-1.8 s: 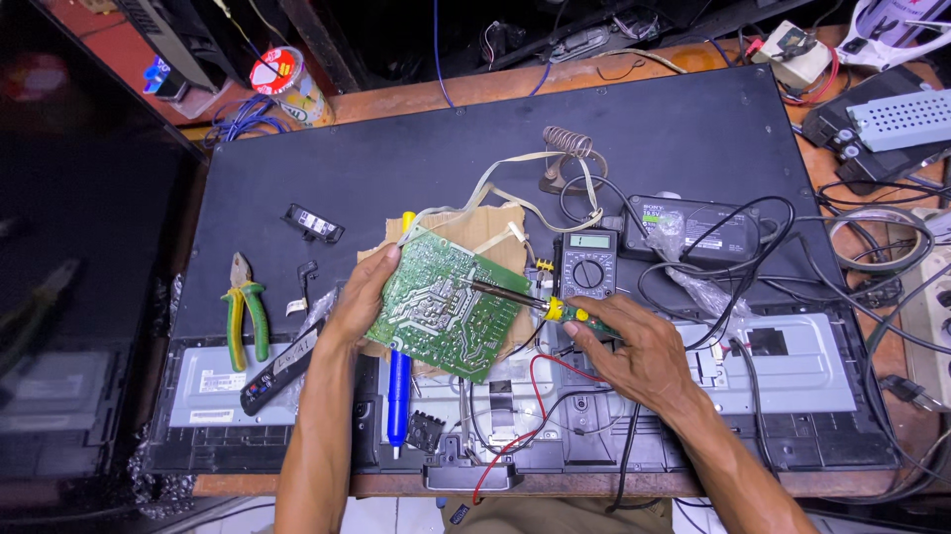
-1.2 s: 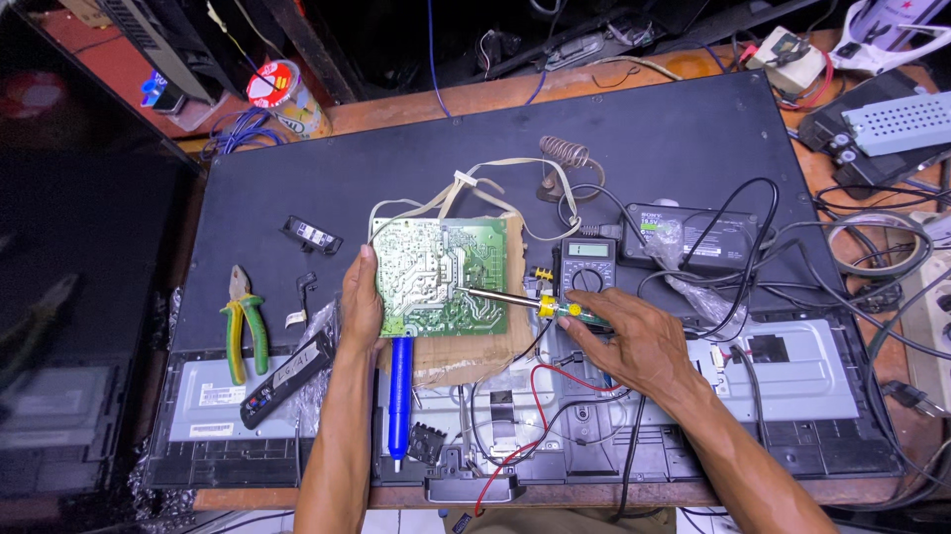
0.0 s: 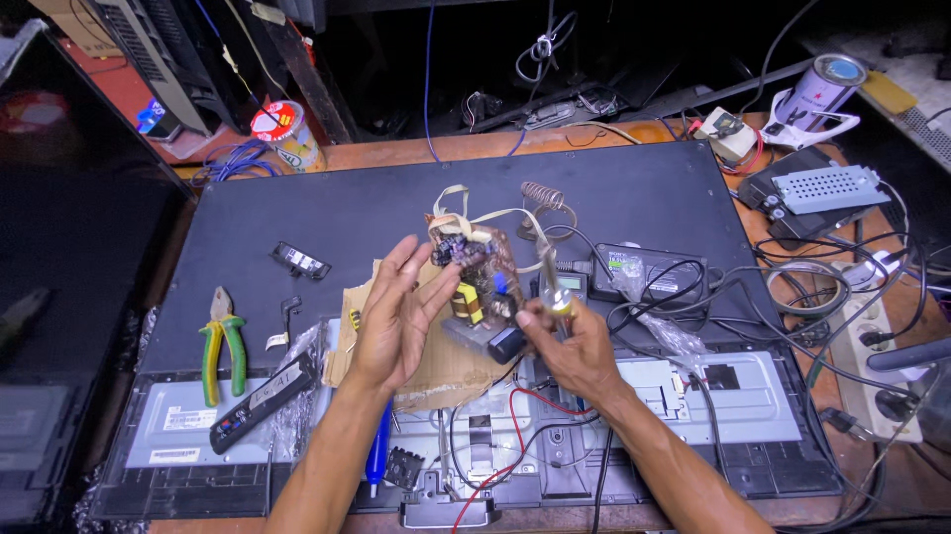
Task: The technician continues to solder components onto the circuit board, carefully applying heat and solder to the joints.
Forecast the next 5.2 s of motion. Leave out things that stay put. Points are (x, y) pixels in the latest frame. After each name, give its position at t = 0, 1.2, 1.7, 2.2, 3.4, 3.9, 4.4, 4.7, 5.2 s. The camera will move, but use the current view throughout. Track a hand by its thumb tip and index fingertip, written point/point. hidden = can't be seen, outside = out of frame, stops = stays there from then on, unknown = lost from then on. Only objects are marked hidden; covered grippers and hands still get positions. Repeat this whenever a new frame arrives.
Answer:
green and brown circuit board: (478, 289) (495, 282) (490, 285) (465, 309) (392, 306) (399, 310) (412, 313) (424, 312) (410, 324)
soldering iron with yellow collar: (557, 301) (585, 285) (576, 291) (530, 316) (498, 359) (470, 342) (486, 343) (504, 343) (496, 345)
left hand: (410, 270)/(415, 242) (491, 298)/(498, 288) (489, 300)/(491, 295) (424, 334)/(454, 305) (352, 304)/(352, 337) (364, 313)/(372, 334) (376, 306)/(387, 327) (391, 307)/(390, 315) (394, 325)/(364, 340)
right hand: (517, 320)/(526, 318) (545, 303)/(565, 314) (533, 309)/(555, 319) (484, 353)/(495, 325) (505, 383)/(514, 361) (483, 356)/(482, 340) (501, 355)/(499, 339) (515, 354)/(512, 337) (501, 368)/(503, 350)

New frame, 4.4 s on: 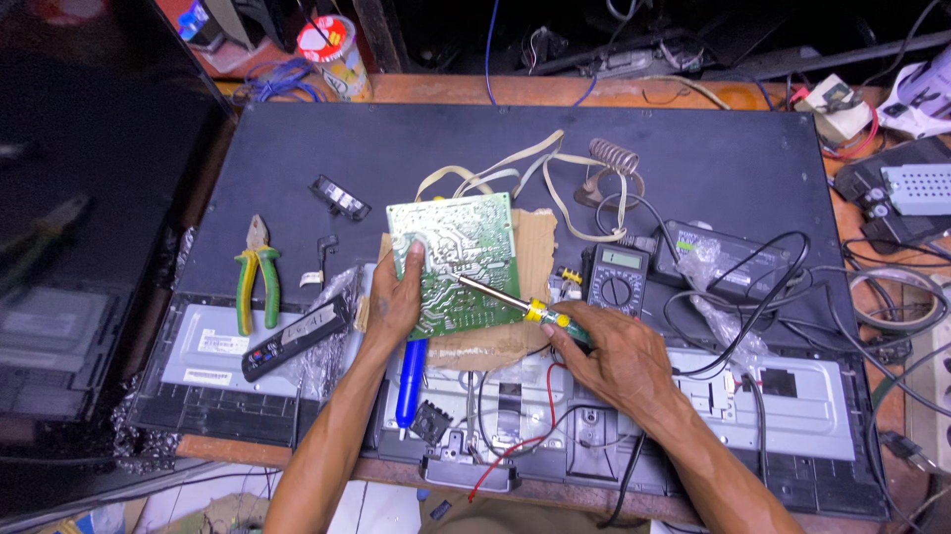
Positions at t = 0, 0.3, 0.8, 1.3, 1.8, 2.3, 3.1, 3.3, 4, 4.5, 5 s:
green and brown circuit board: (453, 266) (468, 267) (452, 277) (452, 277) (452, 277) (452, 277) (452, 277) (452, 277) (452, 277) (453, 278) (467, 281)
soldering iron with yellow collar: (536, 311) (557, 315) (546, 315) (554, 311) (554, 313) (517, 305) (513, 303) (513, 304) (513, 306) (529, 301) (561, 329)
left hand: (417, 253)/(426, 277) (435, 258)/(430, 264) (436, 277)/(401, 288) (507, 381)/(503, 358) (464, 372)/(474, 367) (416, 296)/(420, 289) (416, 297)/(420, 291) (413, 297)/(418, 291) (420, 295)/(424, 289) (430, 303)/(405, 309) (442, 303)/(426, 284)
right hand: (553, 328)/(551, 309) (570, 329)/(567, 310) (550, 341)/(553, 321) (557, 339)/(565, 324) (564, 333)/(568, 313) (541, 324)/(536, 309) (536, 321)/(532, 305) (535, 321)/(530, 305) (536, 322)/(532, 305) (550, 320)/(545, 297) (577, 353)/(574, 324)

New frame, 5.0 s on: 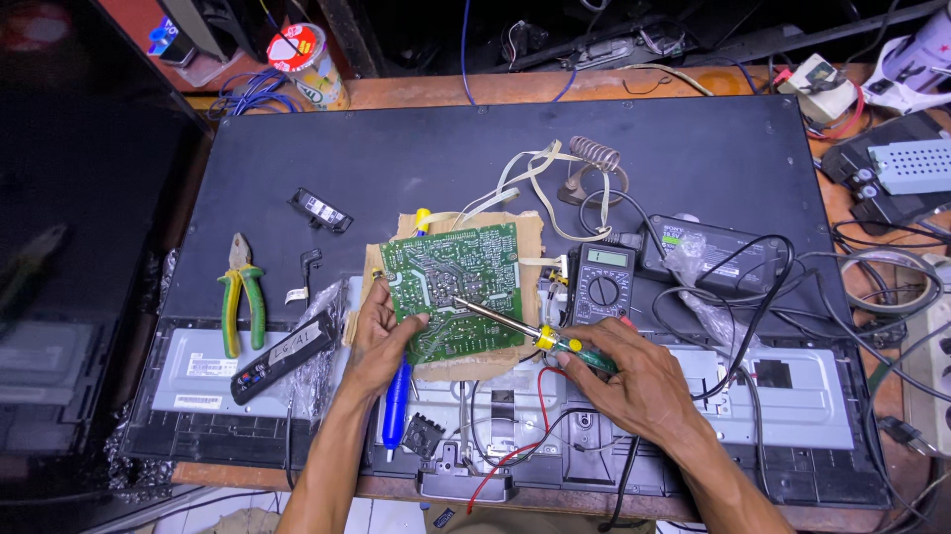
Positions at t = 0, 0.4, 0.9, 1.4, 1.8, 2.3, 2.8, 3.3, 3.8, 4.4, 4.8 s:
soldering iron with yellow collar: (547, 338) (539, 333) (526, 332) (523, 329) (523, 331) (523, 330) (524, 331) (542, 321) (533, 335) (526, 330) (527, 325)
right hand: (563, 363)/(561, 332) (558, 357)/(552, 333) (543, 355)/(537, 331) (542, 351)/(534, 328) (540, 352)/(534, 329) (539, 351)/(534, 330) (540, 353)/(535, 332) (561, 347)/(554, 321) (552, 359)/(546, 335) (546, 350)/(539, 328) (550, 345)/(541, 324)

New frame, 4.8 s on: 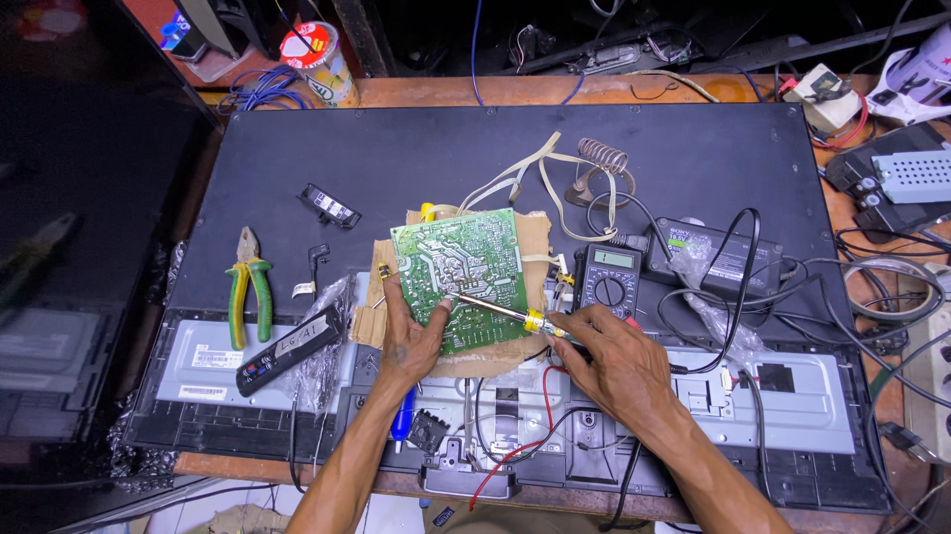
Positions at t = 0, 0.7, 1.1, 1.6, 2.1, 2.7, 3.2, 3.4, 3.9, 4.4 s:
green and brown circuit board: (461, 282) (460, 282) (459, 281) (468, 284) (531, 296) (602, 319) (624, 306) stops
soldering iron with yellow collar: (535, 322) (534, 322) (535, 321) (554, 307) (592, 297) (685, 300) (711, 261) (714, 251) stops
left hand: (445, 305)/(421, 280) (445, 312)/(420, 285) (448, 311)/(421, 281) (450, 318)/(428, 291) (537, 348)/(504, 293) (580, 361)/(578, 316) (620, 318)/(627, 304) (618, 312)/(630, 300) (619, 301)/(624, 297) (619, 314)/(618, 306)
right hand: (557, 342)/(549, 321) (558, 342)/(548, 322) (558, 342)/(550, 321) (564, 340)/(563, 309) (547, 328)/(577, 258) (634, 310)/(646, 275) (662, 279)/(672, 246) (670, 272)/(681, 241) (665, 272)/(675, 243) (667, 275)/(677, 249)

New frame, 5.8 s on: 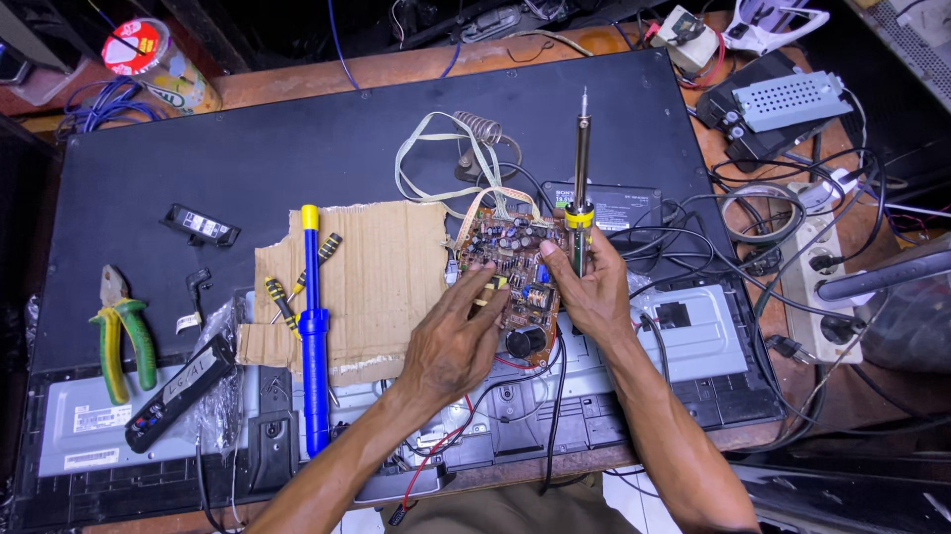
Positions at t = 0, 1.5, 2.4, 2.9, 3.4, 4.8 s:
left hand: (492, 320)/(505, 299) (507, 310)/(516, 282) (502, 307)/(504, 280) (499, 290)/(492, 282) (498, 276)/(502, 273) (488, 276)/(490, 276)
right hand: (543, 245)/(548, 220) (554, 254)/(582, 220) (541, 248)/(568, 221) stops

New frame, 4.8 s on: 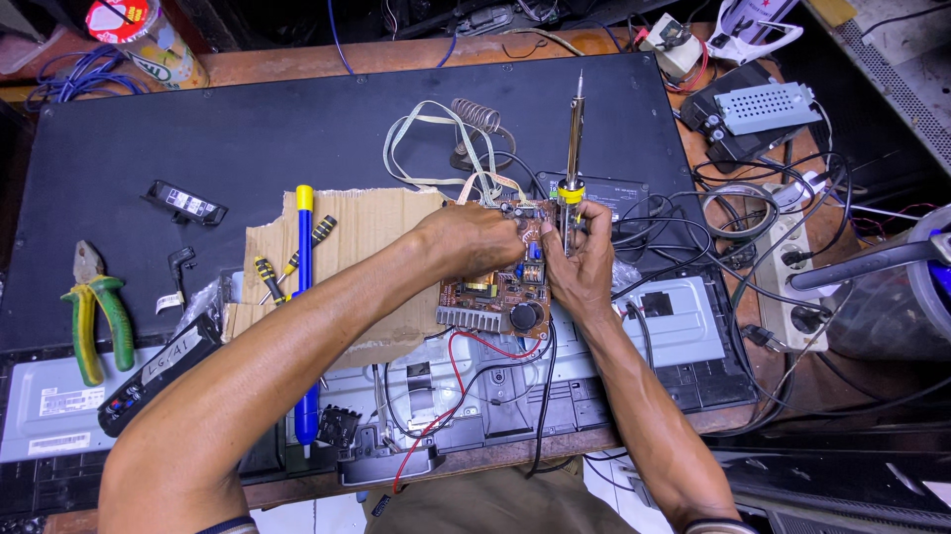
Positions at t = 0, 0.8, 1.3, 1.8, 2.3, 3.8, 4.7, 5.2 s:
green and brown circuit board: (496, 268) (497, 268) (495, 269) (496, 275) (476, 283) (363, 273) stops
soldering iron with yellow collar: (571, 193) (572, 192) (571, 194) (572, 201) (553, 229) (455, 300) stops
left hand: (487, 257)/(489, 257) (499, 252)/(504, 253) (503, 253)/(492, 248) (500, 268)/(496, 259) (505, 367)/(469, 280) (338, 292)/(331, 287) (339, 295)/(330, 288) (350, 292)/(345, 292)
right hand: (545, 226)/(567, 207) (547, 225)/(569, 206) (546, 227)/(568, 208) (545, 230)/(569, 212) (519, 248)/(546, 230) (473, 315)/(467, 300) stops

